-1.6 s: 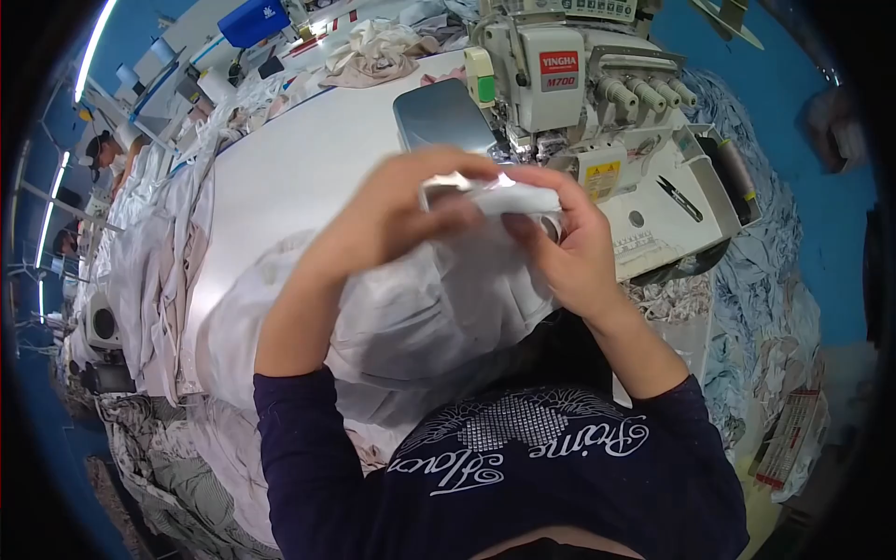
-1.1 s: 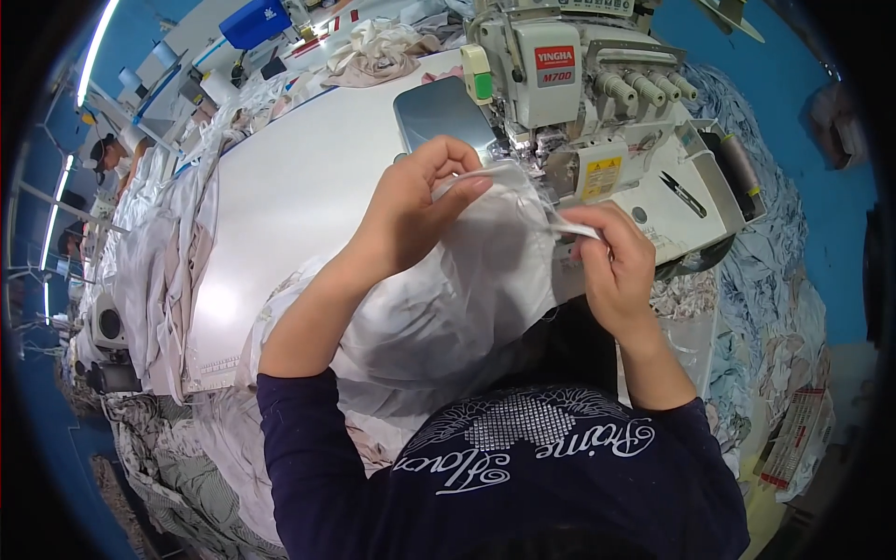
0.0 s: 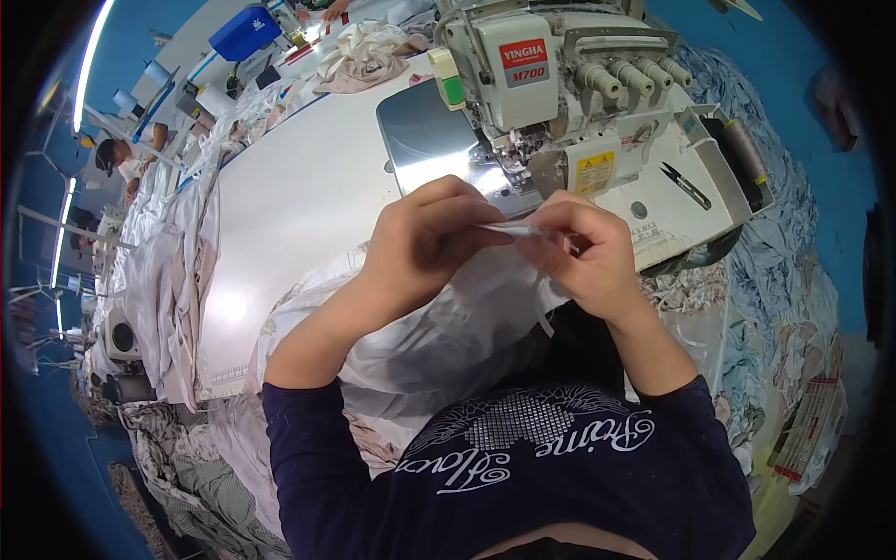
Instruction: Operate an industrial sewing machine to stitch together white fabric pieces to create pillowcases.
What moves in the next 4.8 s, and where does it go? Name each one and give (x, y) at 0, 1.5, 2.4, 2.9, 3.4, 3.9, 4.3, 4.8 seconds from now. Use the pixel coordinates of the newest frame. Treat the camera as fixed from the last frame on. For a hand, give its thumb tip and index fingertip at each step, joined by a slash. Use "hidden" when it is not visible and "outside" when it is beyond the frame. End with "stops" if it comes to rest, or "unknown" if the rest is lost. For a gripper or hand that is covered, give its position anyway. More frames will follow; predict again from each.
large white fabric piece: (441, 329) (452, 321) (458, 314) (457, 325) (467, 317) (461, 297) (444, 277) (452, 267)
left hand: (486, 237)/(493, 222) (514, 218)/(537, 180) (481, 236)/(506, 232) (474, 247)/(501, 234) (474, 251)/(500, 231) (468, 212)/(490, 199) (424, 156)/(440, 131) (359, 362)/(349, 354)
right hand: (523, 253)/(524, 231) (579, 265)/(585, 237) (538, 245)/(537, 249) (537, 241)/(537, 246) (537, 240)/(539, 248) (533, 229)/(537, 244) (529, 230)/(535, 245) (537, 223)/(542, 237)

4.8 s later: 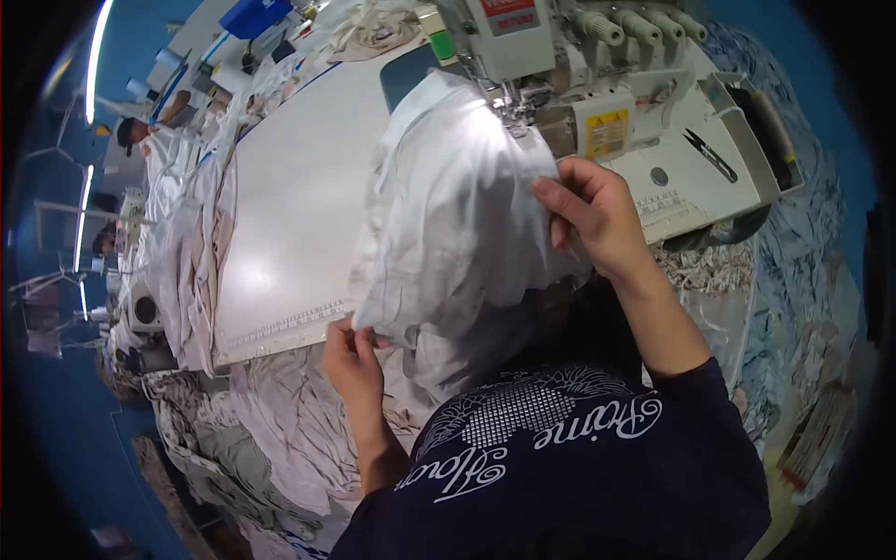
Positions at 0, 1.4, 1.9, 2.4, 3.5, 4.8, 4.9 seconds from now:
large white fabric piece: (455, 231) (380, 199) (350, 189) (339, 206) (396, 192) (404, 213) (395, 213)
left hand: (367, 328)/(357, 320) (134, 83)/(134, 81) unknown
right hand: (537, 184)/(545, 199) (531, 189)/(539, 201) (526, 191)/(539, 210) (522, 193)/(537, 211) (527, 190)/(541, 207) stops

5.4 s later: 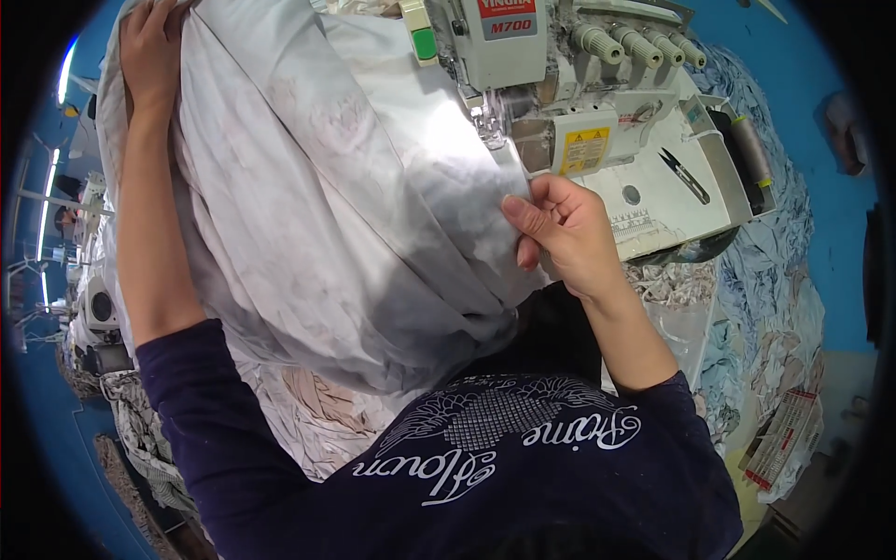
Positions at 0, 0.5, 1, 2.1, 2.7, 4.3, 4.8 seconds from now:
large white fabric piece: (343, 196) (320, 185) (345, 179) (375, 208) (353, 188) (345, 189) (336, 180)

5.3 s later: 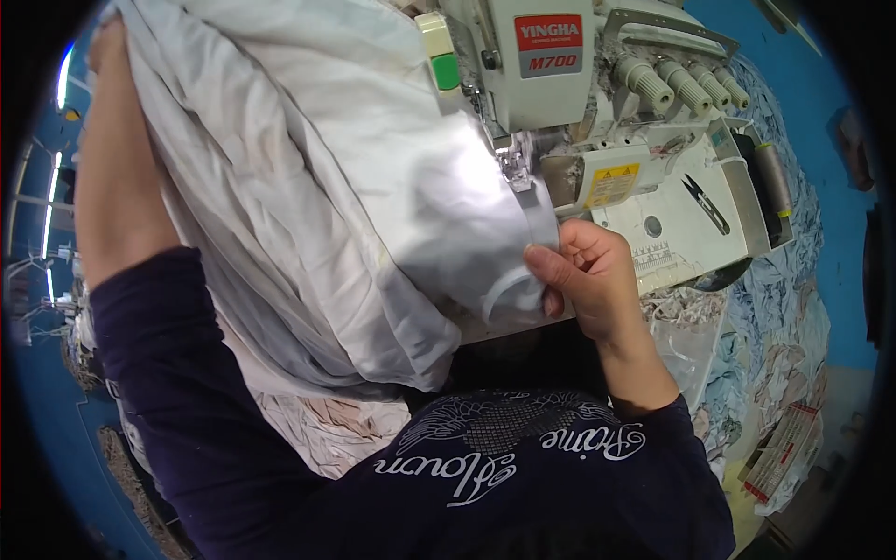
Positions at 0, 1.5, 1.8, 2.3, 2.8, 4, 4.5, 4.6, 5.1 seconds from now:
large white fabric piece: (329, 189) (302, 228) (309, 222) (312, 216) (302, 215) (247, 236) (243, 237) (244, 240) (273, 248)
left hand: outside/(137, 10) (476, 254)/(524, 226) (462, 272)/(515, 240) (482, 250)/(502, 242) (461, 259)/(496, 232) (397, 153)/(403, 145) (387, 185)/(407, 163) (389, 188)/(405, 165) (389, 169)/(408, 156)
right hand: (527, 257)/(536, 264) (534, 238)/(523, 253) (544, 250)/(533, 262) (540, 252)/(533, 269) (524, 251)/(539, 243) (493, 382)/(497, 375) (551, 387)/(562, 381) (552, 390)/(566, 384) (568, 346)/(575, 332)

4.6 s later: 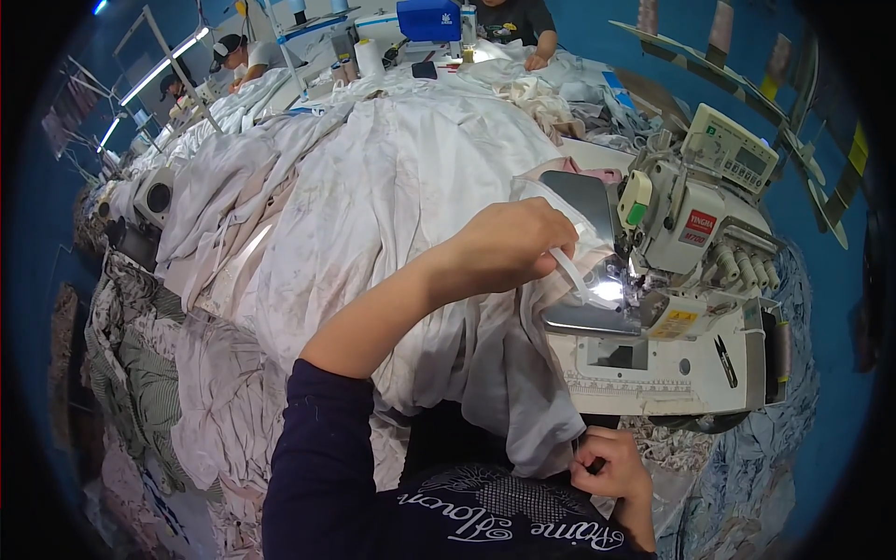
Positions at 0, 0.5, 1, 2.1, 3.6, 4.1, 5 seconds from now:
large white fabric piece: (392, 231) (415, 254) (445, 260) (480, 273) (501, 321) (505, 299) (440, 273)
left hand: (543, 262)/(562, 252) (548, 249)/(567, 247) (536, 279)/(562, 279) (575, 329)/(613, 310) (572, 281)/(610, 270) (560, 204)/(570, 192) (430, 437)/(437, 432)
right hand: (573, 468)/(587, 465) (593, 439)/(602, 429) (545, 445)/(556, 442) (612, 390)/(605, 387) (604, 378)/(601, 381) (615, 347)/(610, 351) (477, 424)/(487, 400)

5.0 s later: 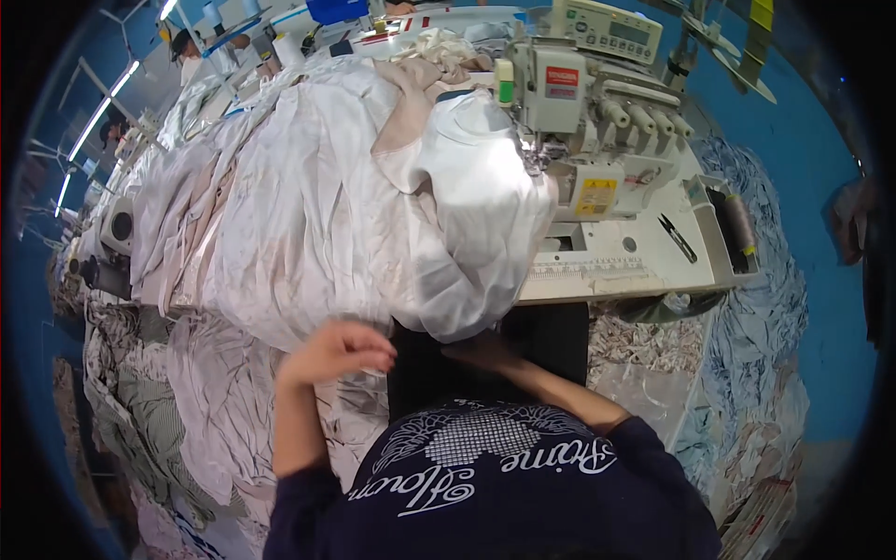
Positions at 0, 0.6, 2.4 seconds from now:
large white fabric piece: (378, 217) (359, 225) (467, 248)
left hand: (385, 356)/(392, 351) (439, 361)/(417, 330) (185, 46)/(232, 16)
right hand: (447, 353)/(453, 329) (434, 344)/(431, 333) unknown

